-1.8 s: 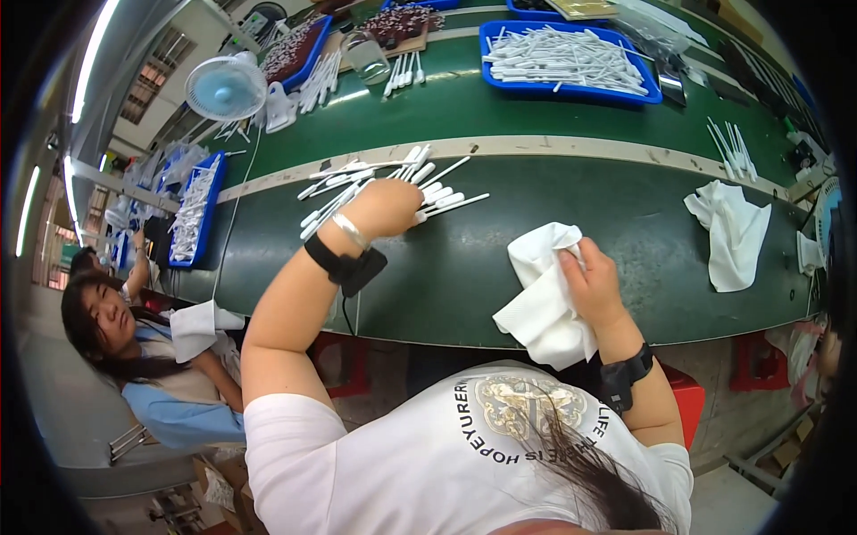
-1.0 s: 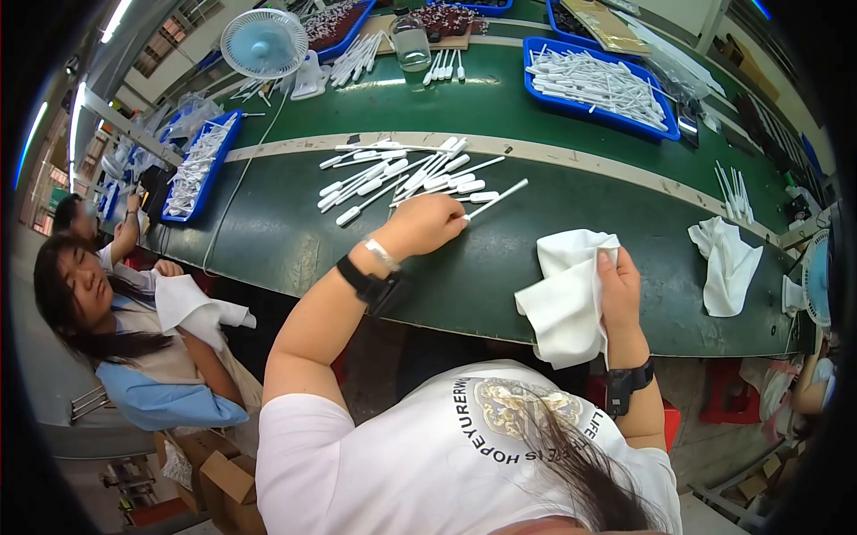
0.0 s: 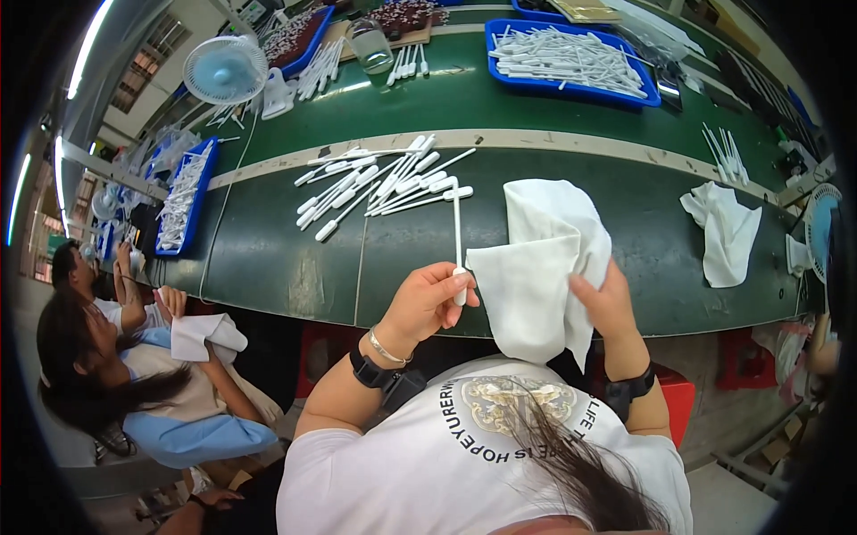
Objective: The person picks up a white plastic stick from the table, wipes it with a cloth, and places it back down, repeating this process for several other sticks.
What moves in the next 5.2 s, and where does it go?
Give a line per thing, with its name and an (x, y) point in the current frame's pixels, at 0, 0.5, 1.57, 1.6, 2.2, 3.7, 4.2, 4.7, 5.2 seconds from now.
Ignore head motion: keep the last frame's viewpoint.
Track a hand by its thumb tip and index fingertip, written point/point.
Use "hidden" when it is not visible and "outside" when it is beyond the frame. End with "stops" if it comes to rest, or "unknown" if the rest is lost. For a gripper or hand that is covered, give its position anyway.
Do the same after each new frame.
white wiping cloth: (542, 267) (542, 267) (549, 278) (548, 278) (548, 277) (530, 288) (533, 305) (534, 305) (514, 298)
white plastic stick: (458, 243) (460, 250) (547, 244) (547, 243) (567, 263) (527, 218) (491, 239) (470, 241) (480, 240)
left hand: (463, 278)/(471, 288) (461, 280)/(469, 292) (535, 288)/(534, 294) (535, 287)/(533, 292) (526, 303)/(530, 295) (497, 249)/(507, 252) (491, 227)/(498, 241) (450, 214)/(465, 231) (487, 238)/(491, 246)
right hand: (580, 272)/(577, 243) (574, 258)/(597, 216) (593, 260)/(570, 243) (591, 260)/(566, 245) (559, 275)/(548, 263) (536, 268)/(527, 254) (537, 265)/(524, 258) (540, 273)/(531, 268) (518, 270)/(511, 260)

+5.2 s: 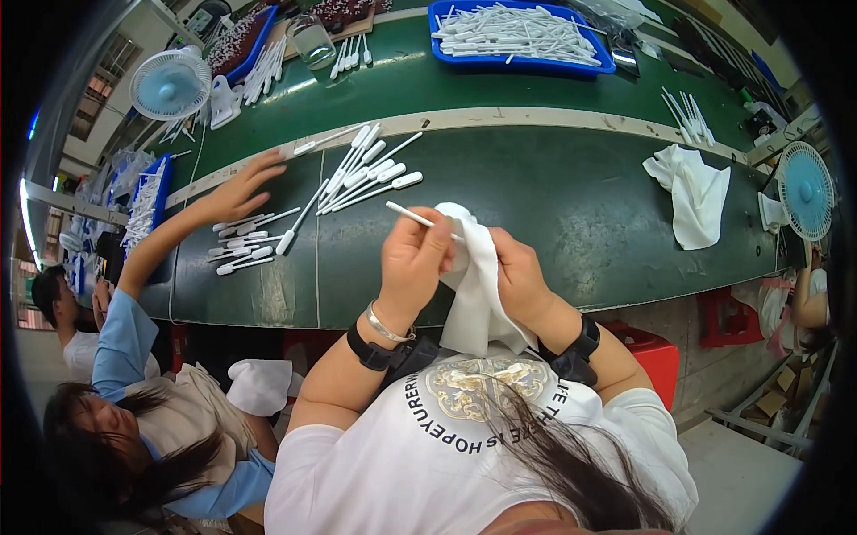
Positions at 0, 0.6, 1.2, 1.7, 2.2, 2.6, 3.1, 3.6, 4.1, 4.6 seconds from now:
white wiping cloth: (475, 281) (495, 293) (501, 298) (483, 291) (500, 279) (512, 224) (534, 242) (502, 243) (537, 243) (528, 245)
white plastic stick: (431, 225) (420, 250) (417, 263) (418, 257) (438, 233) (452, 236) (470, 240) (488, 244) (569, 257) (531, 237)
left hand: (439, 222)/(444, 230) (434, 250)/(442, 247) (423, 266)/(433, 257) (428, 261)/(437, 253) (467, 249)/(462, 239) (487, 239)/(485, 221) (497, 235)/(501, 219) (491, 248)/(484, 228) (553, 258)/(558, 264) (493, 245)/(496, 235)
right hand: (476, 252)/(468, 242) (489, 255)/(481, 251) (497, 263)/(489, 259) (485, 261)/(470, 251) (523, 214)/(494, 214) (541, 204)/(505, 190) (534, 232)/(523, 206) (526, 224)/(501, 213) (563, 244)/(524, 235) (545, 245)/(507, 234)

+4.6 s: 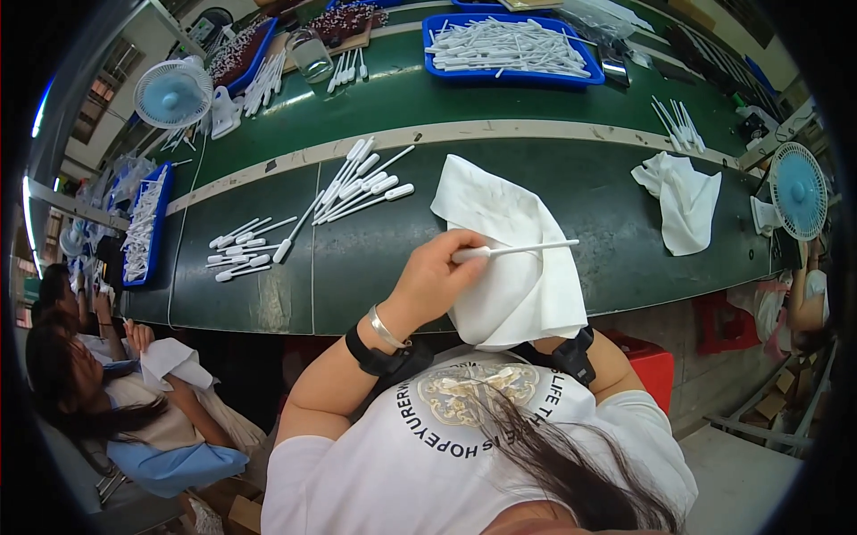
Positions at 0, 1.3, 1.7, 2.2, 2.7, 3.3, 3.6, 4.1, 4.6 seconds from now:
white wiping cloth: (516, 257) (532, 253) (525, 267) (539, 268) (505, 236) (494, 241) (492, 249) (552, 287) (506, 313)
white plastic stick: (517, 249) (497, 258) (488, 270) (480, 281) (425, 124) (499, 43) hidden hidden hidden
white plastic stick: (371, 203) (371, 203) (371, 203) (371, 203) (371, 203) (371, 203) (371, 203) (371, 203) (394, 198)
left hand: (479, 257)/(483, 247) (484, 283)/(471, 276) (473, 286)/(464, 282) (453, 293)/(454, 308) (394, 167)/(414, 181) (496, 56)/(495, 57) (481, 53)/(480, 47) (326, 224)/(325, 214) (422, 199)/(420, 197)
right hand: (531, 256)/(495, 246) (554, 228)/(537, 216) (535, 237)/(525, 228) (560, 247)/(549, 233) (534, 227)/(526, 203) (520, 241)/(507, 216) (515, 243)/(502, 217) (582, 247)/(560, 243) (470, 231)/(453, 230)

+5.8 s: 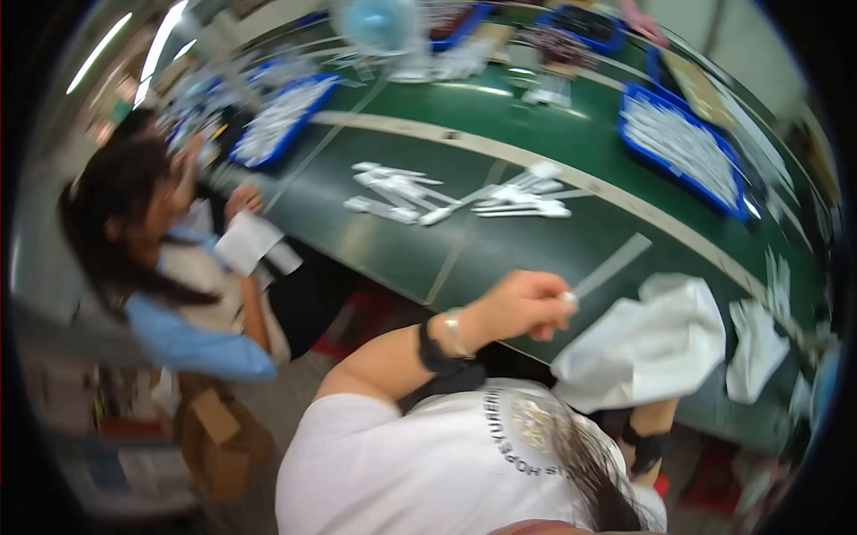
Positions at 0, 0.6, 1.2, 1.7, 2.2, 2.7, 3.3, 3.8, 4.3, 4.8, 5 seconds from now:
white wiping cloth: (645, 345) (632, 343) (606, 324) (623, 330) (603, 330) (618, 331) (629, 340) (627, 336) (613, 335) (586, 309) (605, 326)
white plastic stick: (603, 273) (570, 272) (611, 294) (604, 319) (614, 310) (589, 330) (599, 310) (584, 332) (592, 329) (616, 288) (642, 278)
left hand: (560, 306)/(561, 310) (552, 295)/(556, 303) (587, 323)/(589, 324) (575, 330)/(578, 328) (584, 340)/(587, 328) (578, 343)/(584, 331) (565, 329)/(569, 335) (563, 340)/(567, 328) (575, 335)/(583, 326) (585, 324)/(592, 323) (585, 305)/(592, 298)
right hand: (667, 305)/(666, 285) (665, 333)/(658, 308) (607, 324)/(609, 300) (649, 314)/(650, 295) (603, 316)/(616, 292) (623, 315)/(622, 297) (665, 314)/(659, 295) (667, 315)/(663, 298) (630, 319)/(633, 298) (602, 319)/(599, 299) (624, 309)/(623, 287)

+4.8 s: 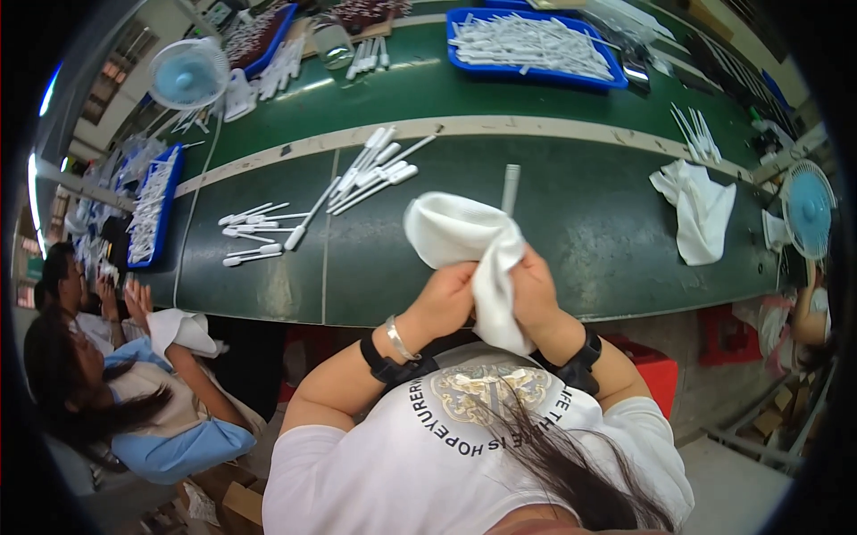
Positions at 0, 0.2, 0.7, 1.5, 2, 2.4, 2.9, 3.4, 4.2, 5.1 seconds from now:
white wiping cloth: (479, 257) (508, 266) (497, 297) (493, 307) (492, 286) (492, 270) (497, 295) (492, 306) (494, 291) (561, 251)
white plastic stick: (506, 221) (530, 199) (465, 227) (449, 245) (414, 235) (421, 229) (426, 237) (441, 235) (429, 243) (510, 204)
left hand: (484, 274)/(493, 268) (468, 258)/(476, 246) (458, 230)/(465, 237) (451, 239)/(454, 243) (438, 240)/(447, 241) (436, 232)/(447, 237) (437, 236)/(447, 245) (463, 241)/(466, 255) (477, 247)/(473, 250) (499, 236)/(497, 249)
right hand: (501, 260)/(490, 241) (521, 240)/(511, 217) (495, 260)/(475, 251) (496, 266)/(475, 260) (504, 238)/(490, 238) (510, 238)/(496, 226) (501, 267)/(487, 262) (494, 259)/(483, 250) (498, 241)/(487, 242) (606, 208)/(583, 192)

